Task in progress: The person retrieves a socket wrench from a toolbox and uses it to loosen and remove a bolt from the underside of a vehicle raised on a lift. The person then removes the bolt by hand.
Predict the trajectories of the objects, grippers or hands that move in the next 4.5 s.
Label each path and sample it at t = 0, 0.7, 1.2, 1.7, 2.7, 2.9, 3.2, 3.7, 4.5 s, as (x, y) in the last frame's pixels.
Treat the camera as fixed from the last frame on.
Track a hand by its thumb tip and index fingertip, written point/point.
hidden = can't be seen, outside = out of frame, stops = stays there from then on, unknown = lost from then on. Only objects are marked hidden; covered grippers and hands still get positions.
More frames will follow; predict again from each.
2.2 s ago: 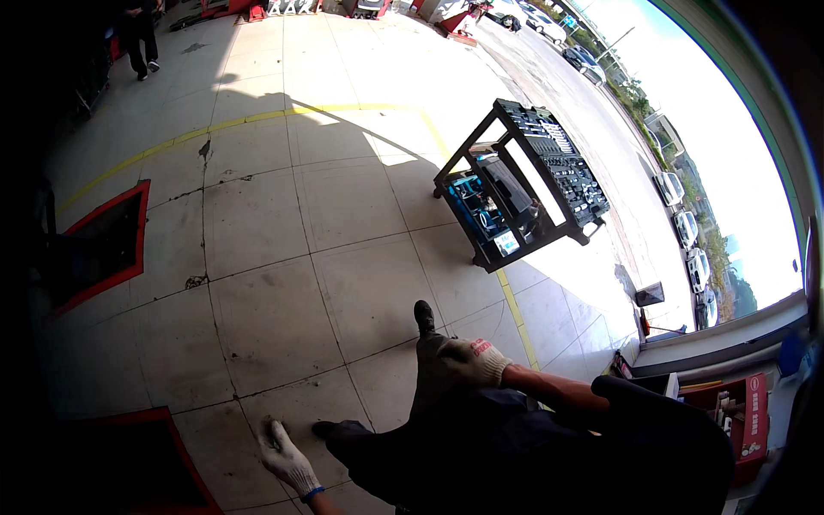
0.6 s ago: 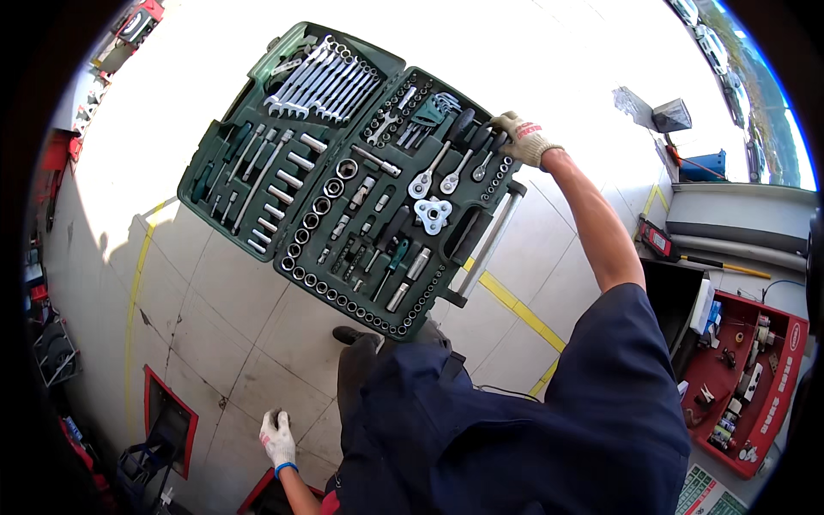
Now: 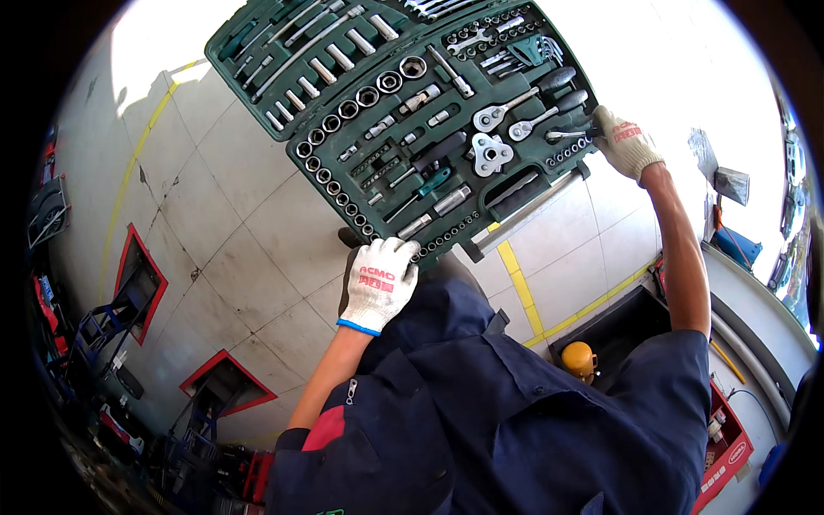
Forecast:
small ratchet wrench: (570, 134) (593, 246) (549, 215) (521, 171) (303, 428) (289, 452) (272, 455) (208, 465) outside
small chrome socket: hidden hidden hidden hidden (299, 439) (290, 460) (276, 460) (235, 506) outside
left hand: (412, 267)/(414, 249) (416, 249)/(415, 235) (445, 221)/(442, 226) (448, 202)/(442, 202) (304, 443)/(294, 435) (294, 461)/(288, 458) (281, 463)/(275, 458) (214, 472)/(212, 478) outside
right hand: (600, 137)/(601, 122) (583, 252)/(577, 244) (548, 223)/(543, 227) (523, 183)/(521, 189) (284, 439)/(307, 431) (275, 462)/(293, 455) (267, 464)/(279, 456) (211, 471)/(213, 466) (203, 513)/(200, 514)

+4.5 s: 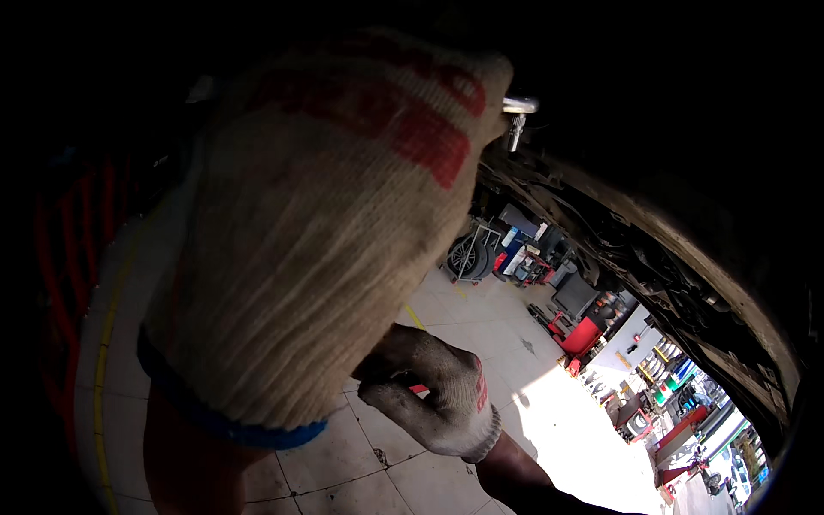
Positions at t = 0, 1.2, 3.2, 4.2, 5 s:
small ratchet wrench: (512, 106) (472, 103) (461, 116) (465, 102) (451, 79)
small chrome socket: (515, 134) (470, 117) (464, 130) (463, 117) (448, 95)
left hand: (516, 188)/(493, 136) (436, 89)/(442, 78) (446, 122)/(441, 123) (448, 106)/(446, 103) (428, 100)/(420, 87)
right hand: (371, 395)/(366, 347) (438, 389)/(428, 364) (467, 400)/(457, 378) (480, 402)/(474, 383) (476, 395)/(466, 376)

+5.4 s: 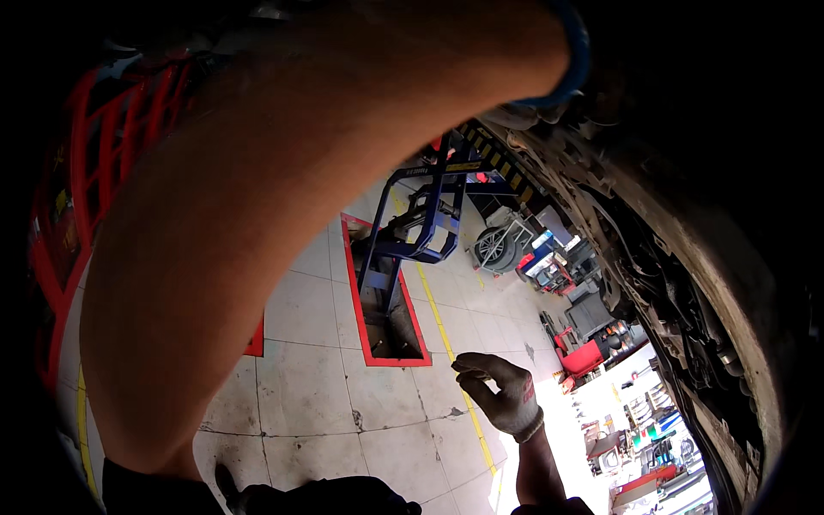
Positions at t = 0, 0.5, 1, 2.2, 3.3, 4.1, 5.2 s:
small ratchet wrench: (525, 71) (522, 74) hidden (425, 27) (519, 57) hidden hidden
left hand: (503, 78)/(498, 62) (474, 64)/(498, 58) (492, 69)/(504, 67) (471, 23)/outside (540, 16)/(512, 29) (430, 11)/(439, 16) outside/(507, 25)
right hand: (466, 380)/(461, 359) (470, 372)/(470, 349) (470, 367)/(470, 346) (431, 399)/(425, 386) (482, 65)/(531, 40) (490, 26)/(514, 48) (484, 39)/(506, 57)

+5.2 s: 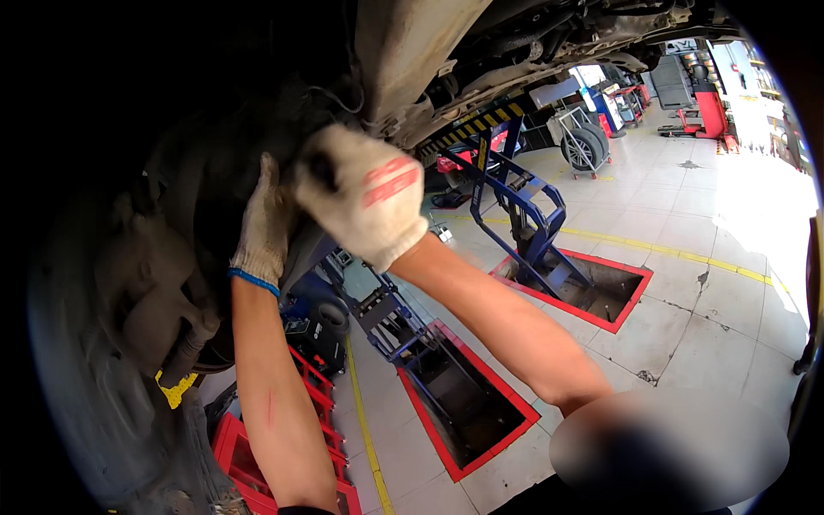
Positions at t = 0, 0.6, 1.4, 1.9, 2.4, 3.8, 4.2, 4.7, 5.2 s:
small ratchet wrench: hidden hidden (321, 157) (301, 168) (309, 174) hidden hidden hidden hidden
small chrome socket: hidden hidden (317, 183) (295, 192) (317, 175) (321, 169) (310, 178) (297, 188) (304, 172)
left hand: (263, 158)/(297, 151) (276, 156)/(311, 146) (275, 135)/(331, 128) (282, 147)/(318, 137) (312, 138)/(327, 137) (300, 134)/(333, 148) (287, 139)/(326, 141) (282, 140)/(326, 137) (257, 153)/(303, 136)
right hand: (282, 210)/(296, 193) (299, 215)/(305, 192) (315, 163)/(324, 144) (292, 177)/(302, 150) (323, 215)/(317, 192) (326, 171)/(320, 148) (319, 196)/(312, 156) (309, 205)/(302, 174) (320, 156)/(327, 126)

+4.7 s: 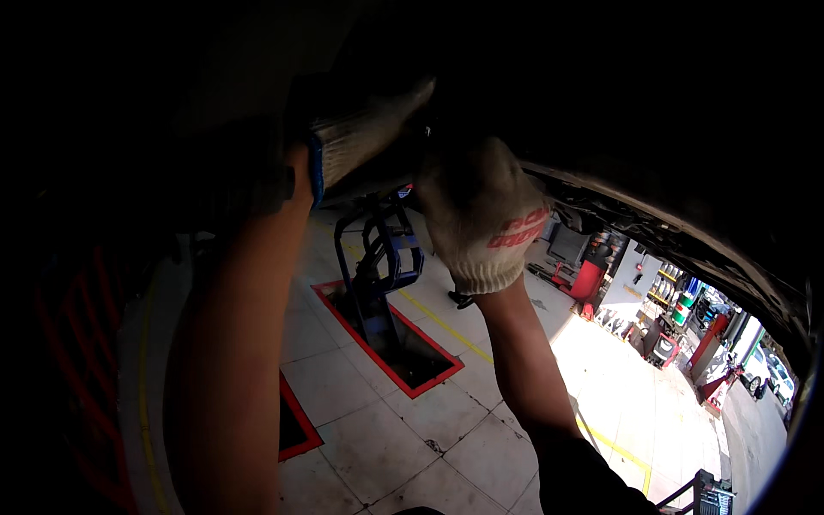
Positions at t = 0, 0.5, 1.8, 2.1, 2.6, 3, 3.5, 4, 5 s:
left hand: (429, 73)/(419, 100) (389, 49)/(401, 76) (445, 75)/(452, 108) (443, 70)/(454, 95) (422, 57)/(433, 81) (427, 51)/(439, 76) (418, 39)/(433, 64) (425, 47)/(438, 71) (421, 74)/(436, 94)
right hand: (421, 157)/(446, 130) (486, 143)/(501, 128) (445, 174)/(458, 128) (440, 164)/(467, 128) (453, 151)/(461, 125) (509, 148)/(520, 122) (419, 172)/(437, 142) (488, 149)/(494, 139) (436, 168)/(450, 146)

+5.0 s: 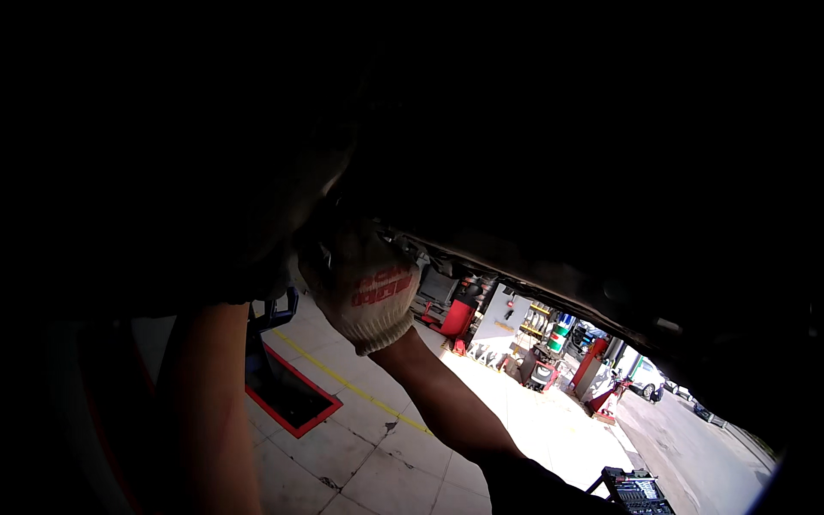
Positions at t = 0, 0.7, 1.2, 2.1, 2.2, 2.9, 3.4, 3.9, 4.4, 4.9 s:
small ratchet wrench: hidden hidden hidden hidden hidden hidden hidden hidden (403, 272) (421, 338)
small chrome socket: hidden hidden hidden (342, 195) (342, 202) hidden hidden hidden (378, 260) (396, 334)
left hand: (328, 151)/(334, 165) (335, 152)/(341, 163) (334, 150)/(340, 161) (315, 121)/(349, 137) (298, 127)/(342, 124) (305, 171)/(344, 150) (308, 180)/(322, 159) (319, 201)/(315, 194) (332, 197)/(315, 190) (327, 205)/(314, 204)
right hand: (327, 242)/(340, 224) (383, 199)/(389, 191) (322, 206)/(336, 184) (334, 228)/(352, 204) (348, 223)/(367, 198) (385, 243)/(394, 212) (346, 251)/(371, 210) (360, 230)/(365, 209) (428, 302)/(441, 271) (447, 374)/(448, 352)

